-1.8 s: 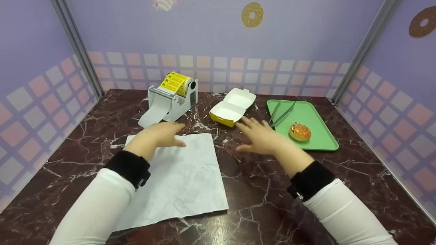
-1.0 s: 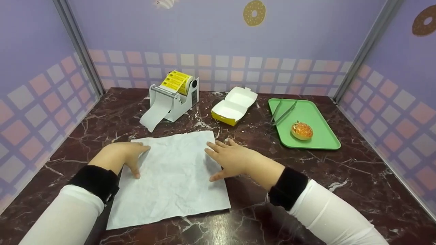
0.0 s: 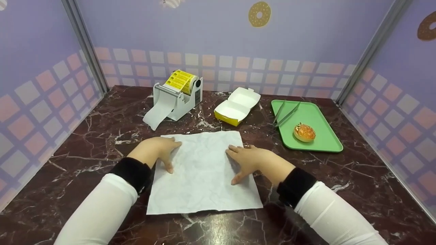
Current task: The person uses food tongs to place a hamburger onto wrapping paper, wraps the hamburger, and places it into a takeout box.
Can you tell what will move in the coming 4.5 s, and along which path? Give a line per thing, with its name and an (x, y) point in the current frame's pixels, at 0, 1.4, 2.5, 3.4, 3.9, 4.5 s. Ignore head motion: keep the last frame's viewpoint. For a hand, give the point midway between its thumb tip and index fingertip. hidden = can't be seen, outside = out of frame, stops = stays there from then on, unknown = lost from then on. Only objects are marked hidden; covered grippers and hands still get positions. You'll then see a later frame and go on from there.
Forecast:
white wrapping paper: (203, 171) (228, 167) stops
metal food tongs: (284, 114) (284, 114) (285, 112) (288, 109) (289, 107) (291, 102)
left hand: (176, 153) (190, 157) (190, 157) unknown

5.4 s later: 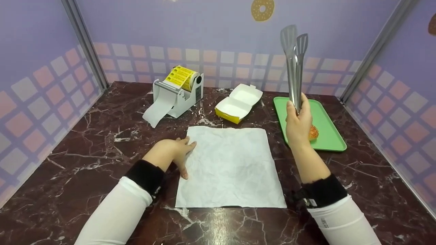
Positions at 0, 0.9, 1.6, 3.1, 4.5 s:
metal food tongs: (295, 69) (291, 95) (310, 129) (316, 139) (320, 135)
right hand: (288, 94) (291, 113) (319, 142) (322, 151) (326, 150)

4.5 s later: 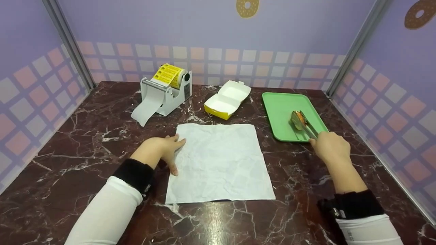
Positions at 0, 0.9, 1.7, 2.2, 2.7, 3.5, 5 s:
metal food tongs: (306, 127) (305, 123) (251, 131) (233, 141) (229, 148) (230, 151) (267, 114)
small hamburger: (298, 120) (296, 116) (238, 120) (218, 130) (217, 141) (217, 144) (217, 147)
right hand: (312, 142) (310, 141) (265, 143) (247, 148) (244, 159) (246, 161) (276, 126)

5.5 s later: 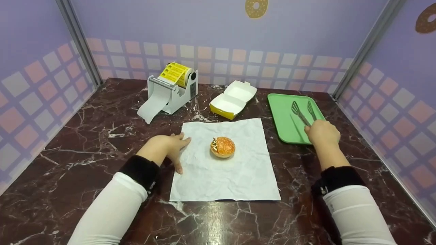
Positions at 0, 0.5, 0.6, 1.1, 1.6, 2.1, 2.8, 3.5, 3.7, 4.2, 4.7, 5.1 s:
right hand: (307, 128) (306, 131) (307, 130) (301, 119) (264, 123) (255, 121) (244, 123) (239, 137) (235, 138) (231, 152) (229, 154) (232, 153)

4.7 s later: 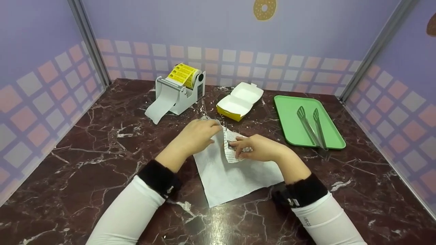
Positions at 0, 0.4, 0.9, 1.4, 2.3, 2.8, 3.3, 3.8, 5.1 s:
white wrapping paper: (235, 162) (235, 162) (234, 163) (236, 165) (238, 165) (238, 166) (237, 163) (237, 156) (236, 146)
left hand: (215, 134) (220, 124) (214, 131) (186, 133) (226, 143) (226, 144) (225, 143) (225, 144) (229, 123)
right hand: (236, 156) (240, 154) (232, 148) (231, 151) (239, 149) (249, 150) (249, 181) (252, 170) (249, 135)

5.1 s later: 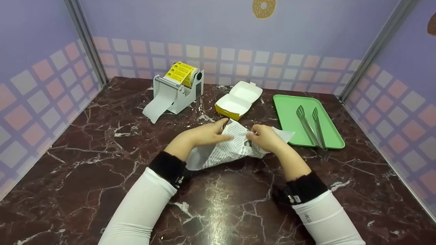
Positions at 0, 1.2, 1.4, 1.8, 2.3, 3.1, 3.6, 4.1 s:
white wrapping paper: (235, 146) (228, 151) (226, 152) (226, 153) (232, 150) (237, 148) (240, 145) (241, 143)
left hand: (228, 122) (221, 140) (209, 142) (190, 152) (206, 144) (217, 138) (225, 128) (227, 130)
right hand: (248, 134) (228, 145) (228, 145) (229, 146) (232, 146) (235, 148) (241, 148) (247, 140)

